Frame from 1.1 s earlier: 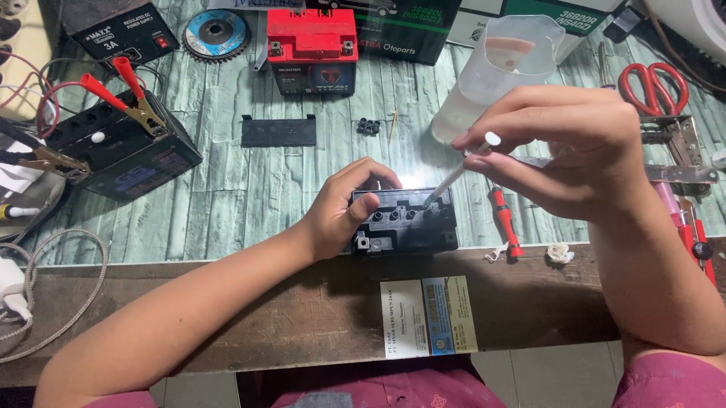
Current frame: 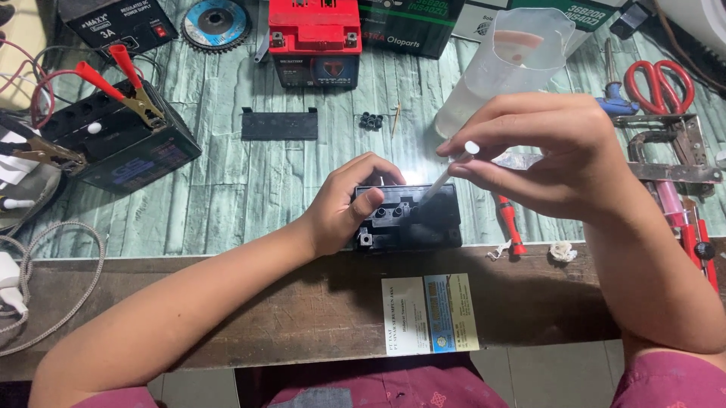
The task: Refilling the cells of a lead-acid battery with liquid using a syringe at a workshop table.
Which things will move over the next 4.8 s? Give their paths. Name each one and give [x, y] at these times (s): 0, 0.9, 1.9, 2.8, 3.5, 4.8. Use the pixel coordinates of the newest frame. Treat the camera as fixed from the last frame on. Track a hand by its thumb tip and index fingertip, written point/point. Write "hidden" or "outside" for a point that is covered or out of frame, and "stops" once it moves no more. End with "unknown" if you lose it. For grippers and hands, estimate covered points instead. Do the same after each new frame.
thin clear plastic syringe: [444, 178] [436, 187] [431, 184] [441, 185] [455, 174] [439, 161]
left hand: [379, 191]/[401, 188] [379, 191]/[400, 187] [418, 215]/[409, 200] [427, 219]/[424, 206] [429, 218]/[425, 207] [384, 226]/[414, 173]
right hand: [450, 170]/[447, 153] [438, 185]/[437, 166] [437, 180]/[435, 164] [455, 169]/[464, 151] [479, 155]/[471, 128] [480, 121]/[428, 188]

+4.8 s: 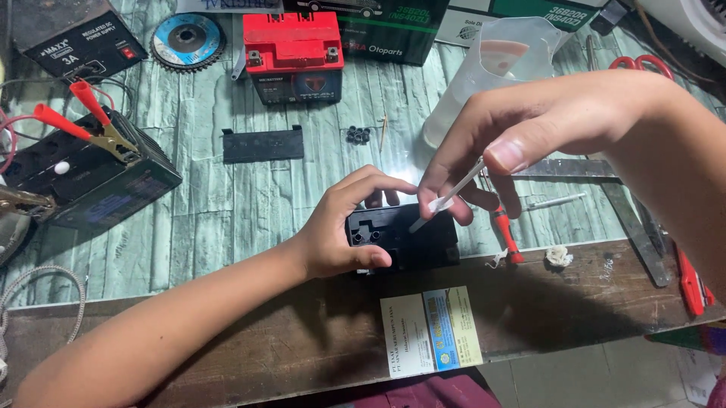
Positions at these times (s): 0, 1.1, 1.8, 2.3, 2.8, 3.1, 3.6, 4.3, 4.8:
thin clear plastic syringe: [447, 197] [641, 35] [635, 40] [605, 37] [585, 146] [472, 192] [437, 199] [414, 216] [437, 209]
left hand: [388, 259]/[413, 194] [392, 267]/[414, 201] [392, 266]/[414, 204] [394, 262]/[413, 204] [361, 170]/[393, 176] [415, 220]/[421, 184] [413, 232]/[412, 221] [401, 239]/[397, 232] [406, 232]/[401, 228]
right hand: [495, 164]/[433, 218] outside/[715, 58] [721, 36]/[697, 31] [678, 28]/[639, 26] [597, 138]/[555, 135] [485, 175]/[472, 171] [445, 184]/[436, 183] [415, 210]/[399, 209] [450, 211]/[438, 199]

